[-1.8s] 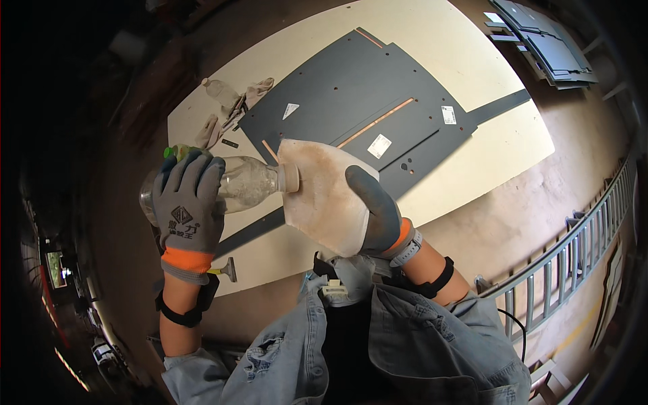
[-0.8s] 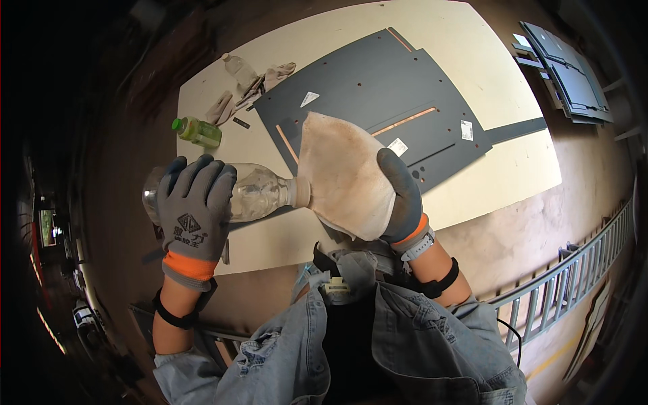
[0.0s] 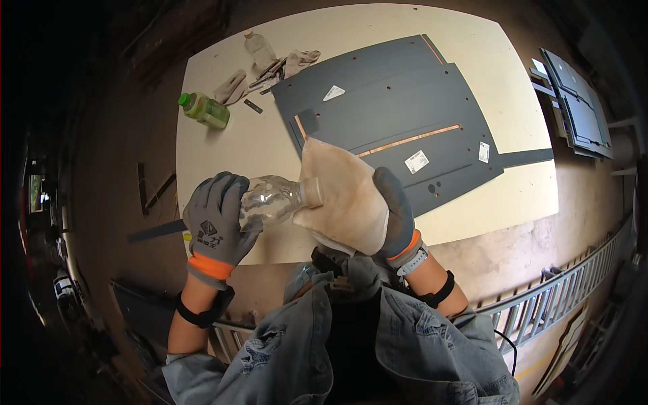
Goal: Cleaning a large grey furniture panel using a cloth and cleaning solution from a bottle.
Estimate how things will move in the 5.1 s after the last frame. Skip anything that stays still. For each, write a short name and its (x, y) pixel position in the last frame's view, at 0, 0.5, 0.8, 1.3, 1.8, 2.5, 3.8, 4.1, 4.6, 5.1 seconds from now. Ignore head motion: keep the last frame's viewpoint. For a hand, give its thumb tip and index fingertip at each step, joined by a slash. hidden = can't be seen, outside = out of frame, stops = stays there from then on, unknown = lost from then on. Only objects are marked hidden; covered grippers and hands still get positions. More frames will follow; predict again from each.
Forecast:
clear plastic bottle with white cap: (263, 200) (231, 153) (241, 136) stops
stained white cloth: (344, 195) (348, 183) (402, 200) (477, 147) (507, 181) (503, 166) (459, 127) (426, 128) (436, 112) (432, 109)
left hand: (254, 220)/(244, 183) (255, 165)/(238, 151) (262, 135)/(237, 135) (353, 208)/(316, 184) (376, 187)/(369, 135) (394, 158)/(370, 113) (401, 156)/(391, 113) (395, 160)/(383, 116) (398, 152)/(389, 122) (358, 150)/(318, 143)
right hand: (359, 187)/(341, 168) (399, 185)/(368, 160) (438, 203)/(425, 189) (503, 150)/(492, 141) (531, 189)/(523, 177) (519, 168)/(507, 157) (431, 131)/(451, 121) (408, 138)/(417, 115) (419, 125)/(426, 104) (416, 127)/(420, 101)

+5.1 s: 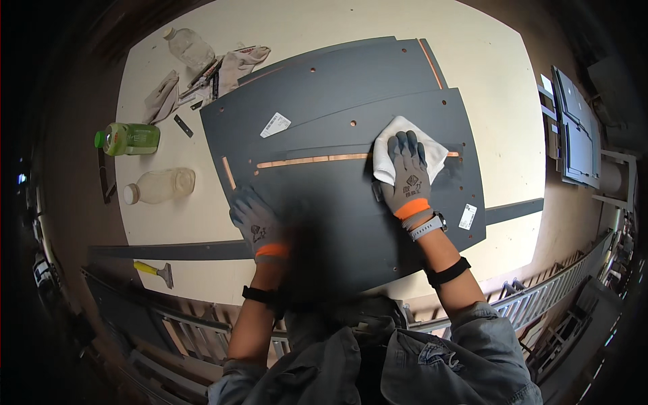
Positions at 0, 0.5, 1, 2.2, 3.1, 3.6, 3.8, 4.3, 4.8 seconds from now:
stained white cloth: (409, 152) (384, 155) (276, 174) (337, 149) (375, 164) (299, 152) (339, 142) (295, 183) (330, 162)
left hand: (300, 202)/(250, 187) (290, 207)/(247, 197) (298, 218)/(280, 200) (277, 211)/(261, 198) (272, 206)/(247, 198) (283, 208)/(259, 196) (280, 207)/(255, 197) (272, 207)/(255, 196) (269, 206)/(248, 193)
right hand: (381, 173)/(395, 137) (356, 176)/(370, 139) (264, 203)/(257, 172) (299, 170)/(308, 138) (348, 189)/(363, 151) (281, 182)/(284, 144) (306, 167)/(314, 133) (294, 222)/(276, 180) (310, 195)/(311, 160)

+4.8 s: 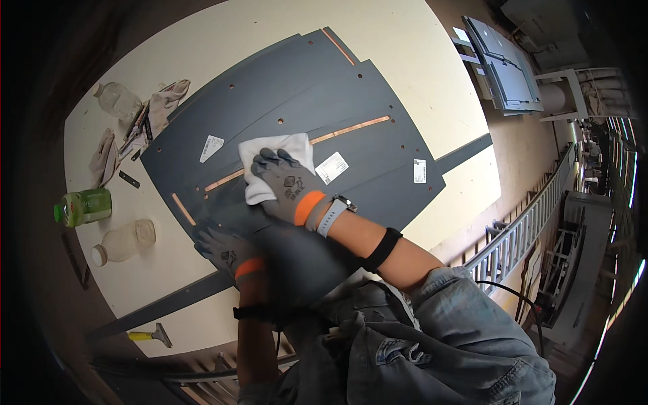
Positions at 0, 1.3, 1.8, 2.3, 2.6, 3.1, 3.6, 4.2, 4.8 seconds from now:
stained white cloth: (275, 165) (279, 156) (230, 214) (264, 176) (272, 219) (358, 188) (399, 143) (308, 142) (288, 143)
narrow grey grooved panel: (309, 167) (309, 167) (309, 167) (312, 166) (308, 170) (299, 175) (294, 174) (296, 180) (310, 175)
left hand: (233, 229)/(210, 223) (218, 235)/(208, 231) (239, 251)/(221, 241) (254, 250)/(247, 241) (238, 252)/(235, 245) (218, 223)/(216, 240) (216, 227)/(209, 234) (220, 231)/(216, 239) (220, 237)/(217, 241)
right hand: (266, 202)/(257, 169) (254, 187)/(255, 151) (241, 254)/(211, 229) (257, 206)/(255, 184) (284, 261)/(266, 228) (345, 216)/(347, 180) (365, 138)/(392, 124) (274, 170)/(282, 135) (278, 170)/(268, 139)

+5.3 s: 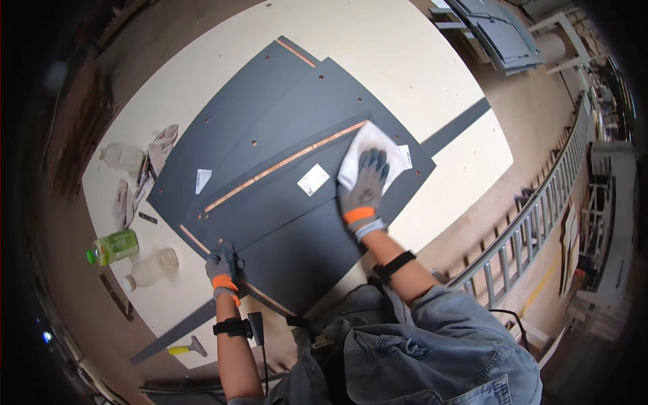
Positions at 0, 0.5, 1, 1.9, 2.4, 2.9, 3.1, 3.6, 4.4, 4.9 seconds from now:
stained white cloth: (372, 158) (380, 160) (440, 169) (368, 228) (375, 229) (410, 195) (424, 168) (308, 100) (321, 108) (297, 119)
narrow grey grooved panel: (296, 184) (287, 184) (294, 178) (314, 162) (256, 125) (278, 180) (284, 181) (285, 170) stops
left hand: (222, 245)/(224, 256) (219, 239)/(224, 253) (269, 217)/(225, 180) (279, 199)/(266, 164) (230, 176)/(214, 152) (239, 193)/(231, 181) (249, 187)/(231, 175) (286, 203)/(256, 176) (289, 198)/(256, 172) (288, 190)/(253, 174)
right hand: (338, 182)/(360, 152) (355, 183)/(368, 154) (472, 165)/(447, 151) (375, 231)/(367, 218) (387, 224)/(369, 217) (431, 190)/(412, 180) (430, 162)/(419, 149) (282, 121)/(296, 91) (295, 138)/(302, 103) (285, 147)/(279, 115)

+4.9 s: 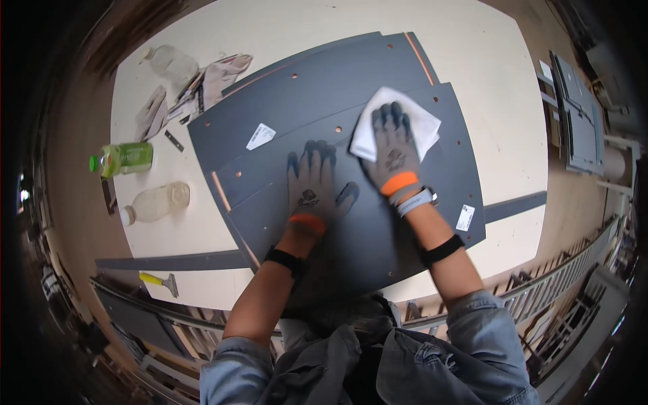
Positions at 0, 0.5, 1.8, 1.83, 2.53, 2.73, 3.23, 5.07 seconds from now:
stained white cloth: (395, 127) (361, 140) (342, 191) (325, 209) (402, 182) (436, 135) (306, 157) (362, 203)
narrow grey grooved panel: (349, 170) (337, 190) (342, 181) (346, 174) (338, 178) (342, 174) (347, 184) (349, 186)
left hand: (348, 191)/(319, 155) (275, 243)/(252, 236) (257, 236)/(249, 245) (255, 234)/(250, 244) (244, 234)/(240, 243) (245, 235)/(243, 238) (257, 245)/(262, 250) (251, 228)/(250, 235)
right hand: (367, 147)/(378, 111) (335, 171)/(339, 133) (342, 204)/(338, 184) (318, 225)/(308, 209) (374, 204)/(393, 168) (404, 138)/(433, 118) (292, 188)/(285, 153) (348, 236)/(340, 211)

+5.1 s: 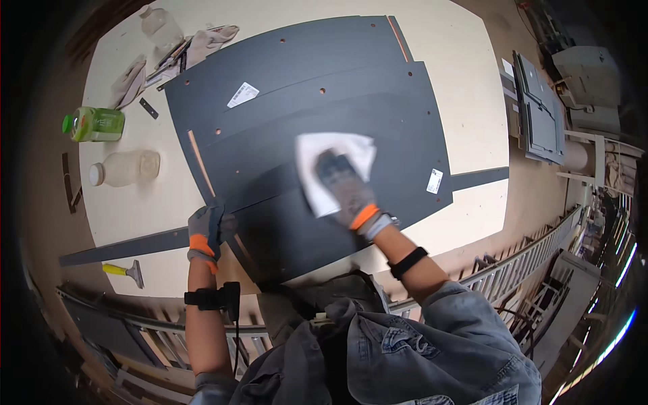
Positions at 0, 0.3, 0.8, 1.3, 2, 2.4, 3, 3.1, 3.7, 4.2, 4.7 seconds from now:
stained white cloth: (334, 169) (362, 157) (418, 140) (213, 180) (220, 185) (229, 187) (221, 153) (215, 135) (391, 135) (226, 208) (391, 134)
narrow grey grooved panel: (319, 157) (312, 160) (313, 154) (307, 151) (309, 148) (311, 144) (307, 139) (304, 132) (297, 145) (308, 145) (297, 146)
left hand: (220, 200)/(219, 209) (213, 199)/(215, 211) (208, 199)/(211, 214) (217, 215)/(216, 215) (232, 209)/(233, 205) (231, 205)/(230, 205) (238, 203)/(239, 201) (237, 206)/(238, 206) (224, 207)/(232, 201) (189, 212)/(219, 196) (228, 202)/(227, 195)
right hand: (321, 203)/(312, 178) (335, 178)/(341, 151) (391, 159)/(407, 130) (221, 208)/(205, 180) (228, 219)/(206, 189) (234, 219)/(210, 189) (236, 186)/(209, 159) (226, 175)/(202, 146) (374, 170)/(376, 135) (220, 240)/(208, 211) (389, 138)/(375, 124)

